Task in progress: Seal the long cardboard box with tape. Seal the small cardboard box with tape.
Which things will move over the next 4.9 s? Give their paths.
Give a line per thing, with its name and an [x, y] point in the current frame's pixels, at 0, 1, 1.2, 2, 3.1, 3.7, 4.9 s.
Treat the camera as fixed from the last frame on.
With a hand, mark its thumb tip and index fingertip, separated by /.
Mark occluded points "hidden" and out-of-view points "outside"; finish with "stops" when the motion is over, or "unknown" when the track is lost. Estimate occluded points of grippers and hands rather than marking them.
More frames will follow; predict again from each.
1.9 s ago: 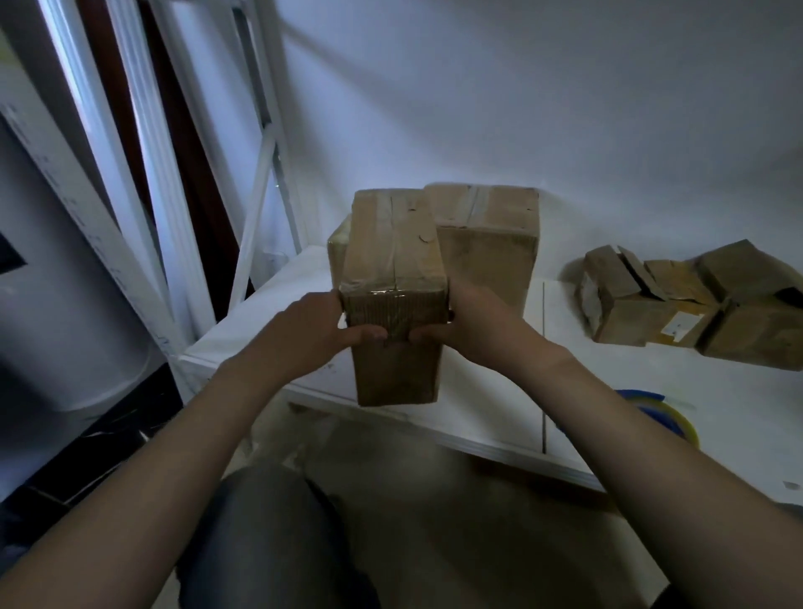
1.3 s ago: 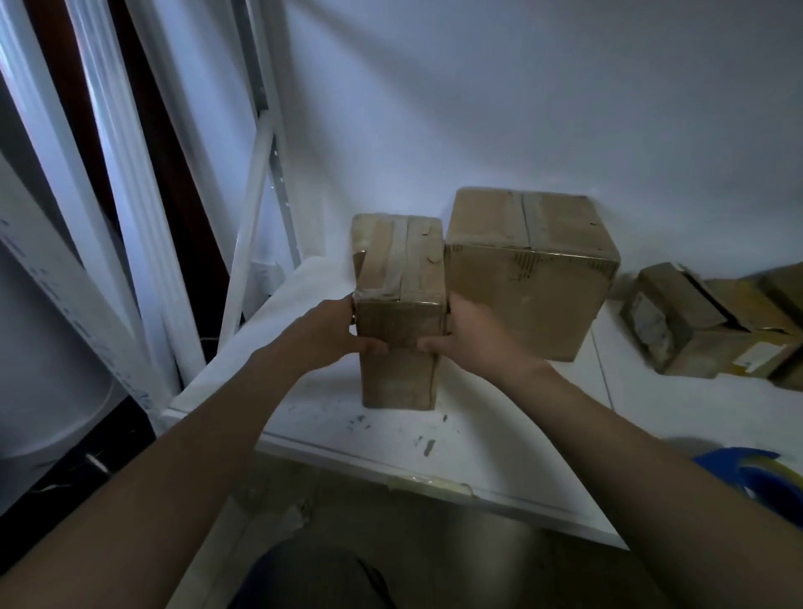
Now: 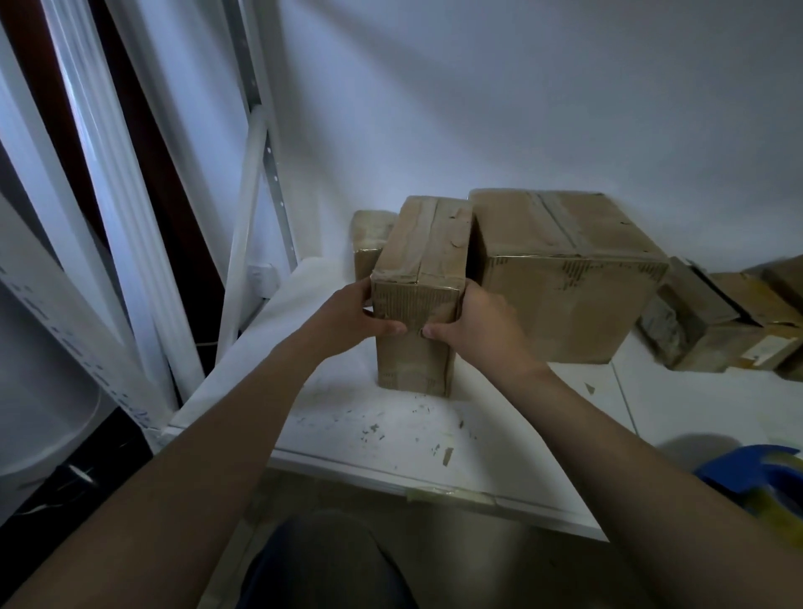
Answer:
long narrow taped cardboard box: [423, 289] [410, 256] [402, 260] stops
large taped cardboard box: [565, 271] [565, 271] [565, 271] [565, 271] [545, 265] [528, 262] [528, 262]
small brown cardboard box with torn white label: [696, 319] [696, 319] [696, 319] [696, 319] [700, 343] [612, 415] [599, 426]
blue tape dispenser with tape roll: [760, 483] [760, 483] [760, 483] [760, 483] [760, 483] [760, 483] outside
left hand: [402, 331]/[403, 290] [395, 308]/[383, 285] [413, 317]/[404, 304] [738, 358]/[713, 314] [670, 350]/[648, 314] [638, 417]/[607, 348] [719, 414]/[683, 367]
right hand: [419, 330]/[442, 298] [423, 325]/[439, 298] [467, 362]/[477, 325] [749, 379]/[757, 350] [733, 350]/[748, 322] [706, 432]/[704, 391] outside

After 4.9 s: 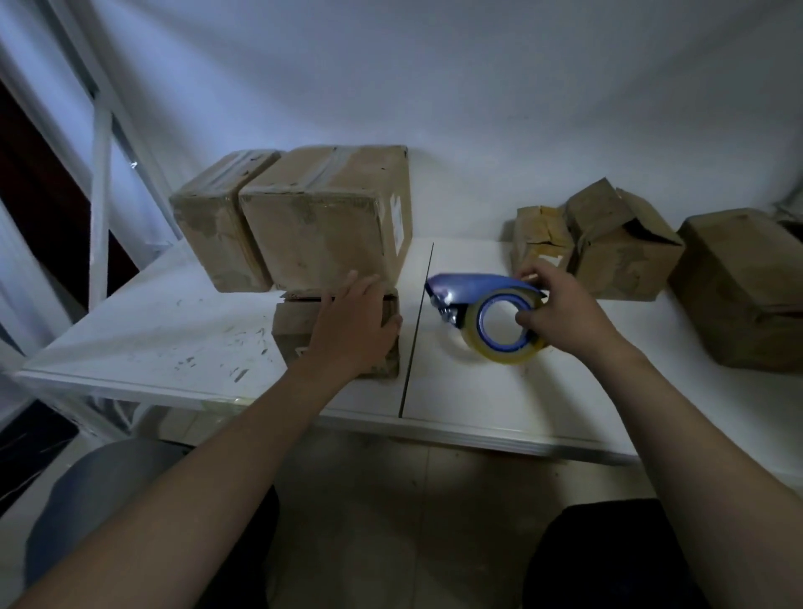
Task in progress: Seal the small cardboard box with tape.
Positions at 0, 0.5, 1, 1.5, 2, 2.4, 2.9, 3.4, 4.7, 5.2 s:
blue tape dispenser with tape roll: [489, 314] [451, 272] [425, 261] [368, 253] [343, 269] [338, 273] [356, 275] [357, 276] [356, 275] [421, 286]
left hand: [397, 309]/[386, 277] [411, 271]/[384, 250] [356, 257]/[362, 259] [310, 261]/[300, 258] [297, 288]/[285, 286] [283, 291]/[262, 289] [252, 300]/[235, 306] [269, 314]/[244, 314] [312, 335]/[299, 293] [328, 337]/[303, 292]
right hand: [520, 316]/[513, 286] [475, 278]/[474, 238] [454, 267]/[452, 226] [405, 260]/[396, 221] [387, 279]/[370, 239] [387, 280]/[356, 237] [404, 277]/[368, 238] [404, 279]/[368, 239] [403, 277]/[367, 238] [466, 293]/[434, 250]

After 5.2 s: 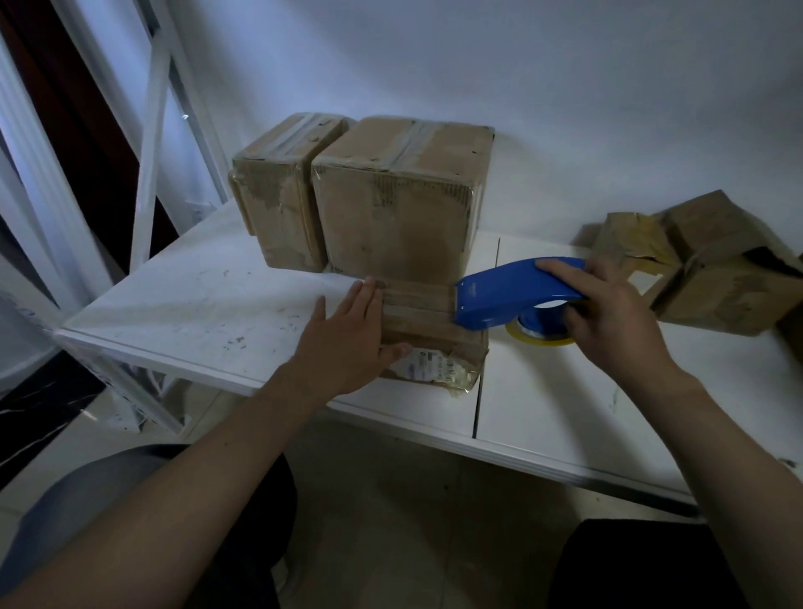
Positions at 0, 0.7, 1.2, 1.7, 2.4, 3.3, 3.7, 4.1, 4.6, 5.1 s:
small brown cardboard box with torn white label: [418, 335] [418, 333] [420, 332] [421, 332] [424, 333] [415, 332] [435, 337] [455, 333] [463, 326] [462, 329]
blue tape dispenser with tape roll: [527, 298] [530, 302] [577, 311] [592, 321] [571, 328] [575, 334] [550, 312] [565, 295] [563, 275] [548, 265]
left hand: [409, 341]/[379, 285] [461, 349]/[427, 283] [458, 349]/[424, 283] [457, 348]/[427, 282] [496, 344]/[430, 283] [459, 357]/[469, 306] [429, 363]/[452, 335] [458, 360]/[463, 333] [466, 352]/[475, 330] [455, 262]/[474, 274]
right hand: [572, 310]/[545, 257] [575, 315]/[551, 263] [622, 325]/[599, 272] [639, 339]/[616, 286] [625, 327]/[585, 283] [629, 331]/[588, 288] [606, 320]/[571, 269] [615, 313]/[593, 255] [615, 297]/[599, 238] [595, 291]/[586, 223]

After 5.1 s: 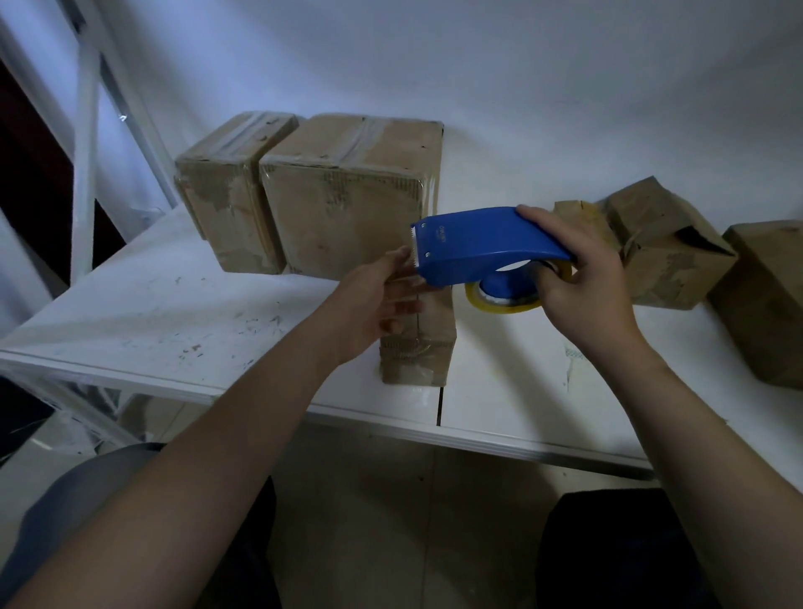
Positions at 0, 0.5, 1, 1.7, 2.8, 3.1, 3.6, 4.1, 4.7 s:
small brown cardboard box with torn white label: [418, 323] [418, 323] [418, 323] [418, 323] [418, 323] [418, 323] [403, 310] [391, 307] [392, 307]
blue tape dispenser with tape roll: [494, 252] [480, 260] [470, 282] [546, 322] [528, 327] [525, 325] [504, 326] stops
left hand: [407, 255]/[426, 266] [401, 286]/[400, 298] [391, 292]/[390, 298] [355, 317]/[356, 336] [372, 322]/[373, 327] [374, 317]/[371, 318] [378, 288]/[381, 275] [419, 295]/[413, 282] [425, 298]/[412, 280]
right hand: [539, 275]/[524, 210] [528, 275]/[511, 213] [521, 292]/[499, 239] [590, 334]/[575, 284] [570, 342]/[547, 297] [564, 340]/[545, 295] [540, 342]/[522, 295] [533, 342]/[517, 297] [536, 339]/[514, 291]

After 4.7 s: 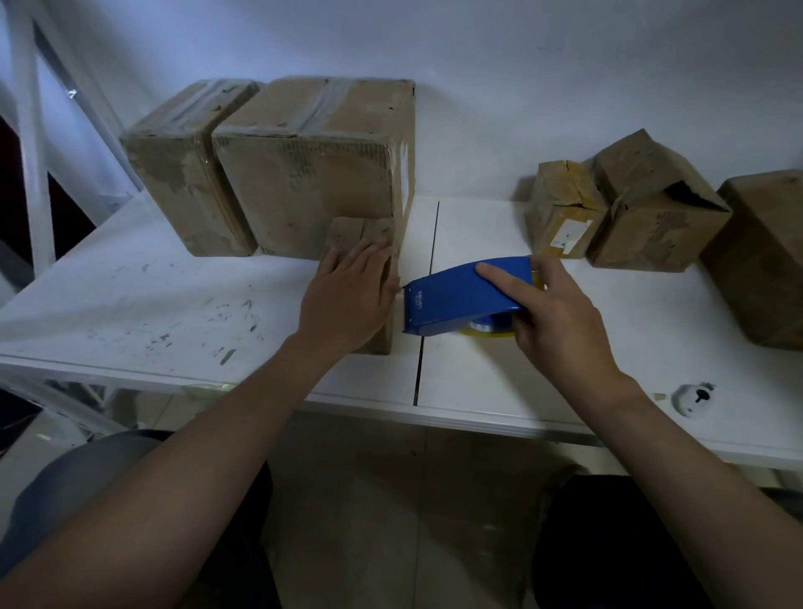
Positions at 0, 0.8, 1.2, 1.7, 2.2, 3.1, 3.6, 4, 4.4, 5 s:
small brown cardboard box with torn white label: [359, 285] [358, 284] [358, 285] [355, 284] [358, 286] [336, 291] [324, 293] [327, 291] stops
blue tape dispenser with tape roll: [474, 296] [489, 319] [478, 328] [458, 323] stops
left hand: [393, 274]/[382, 255] [400, 277]/[384, 252] [365, 241]/[363, 225] [342, 266]/[337, 266] [333, 264]/[332, 251] [287, 263]/[332, 274] [317, 277]/[310, 241] [333, 317]/[330, 256] [329, 317]/[294, 260] [379, 299]/[337, 257]
right hand: [512, 312]/[486, 262] [531, 315]/[527, 298] [483, 277]/[503, 271] [349, 265]/[387, 234] [387, 264]/[389, 285] [368, 255]/[359, 286] [338, 275]/[340, 251] [309, 312]/[338, 248] [319, 324]/[345, 253] [380, 307]/[398, 250]

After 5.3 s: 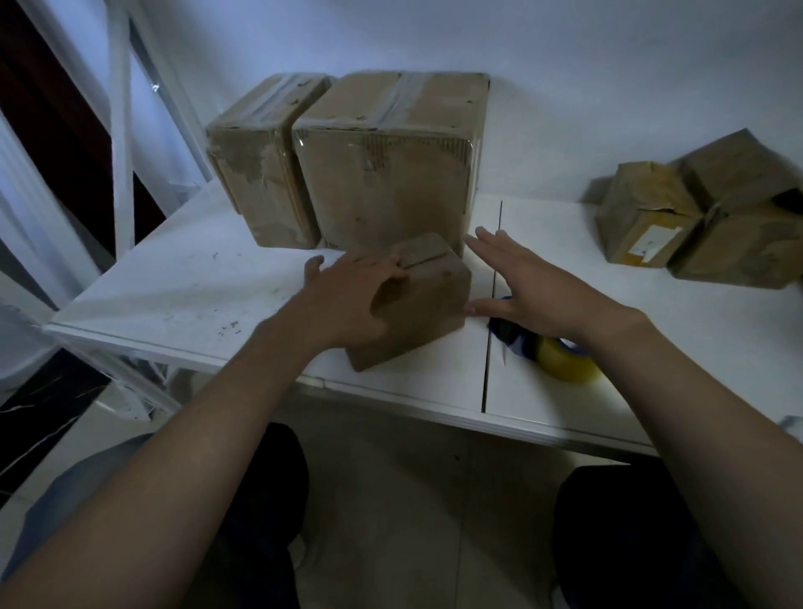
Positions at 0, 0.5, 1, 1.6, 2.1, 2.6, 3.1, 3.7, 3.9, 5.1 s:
small brown cardboard box with torn white label: [401, 301] [390, 314] [428, 303] stops
blue tape dispenser with tape roll: [557, 348] [557, 348] [557, 348] [562, 334] [593, 258] [567, 225] [529, 264] [553, 302] [564, 302] [534, 309]
left hand: [386, 317]/[405, 269] [365, 295]/[376, 281] [406, 341]/[423, 281] [457, 328]/[462, 277] [460, 263]/[456, 247] [455, 232]/[460, 242] [417, 277]/[420, 284] [379, 302]/[383, 312] [378, 302]/[382, 312] [383, 305]/[365, 292]
right hand: [463, 306]/[466, 233] [428, 335]/[402, 282] [444, 328]/[434, 280] [587, 338]/[591, 298] [609, 276]/[607, 208] [588, 250]/[593, 168] [564, 276]/[568, 175] [591, 308]/[578, 252] [601, 314]/[591, 257] [569, 324]/[556, 268]

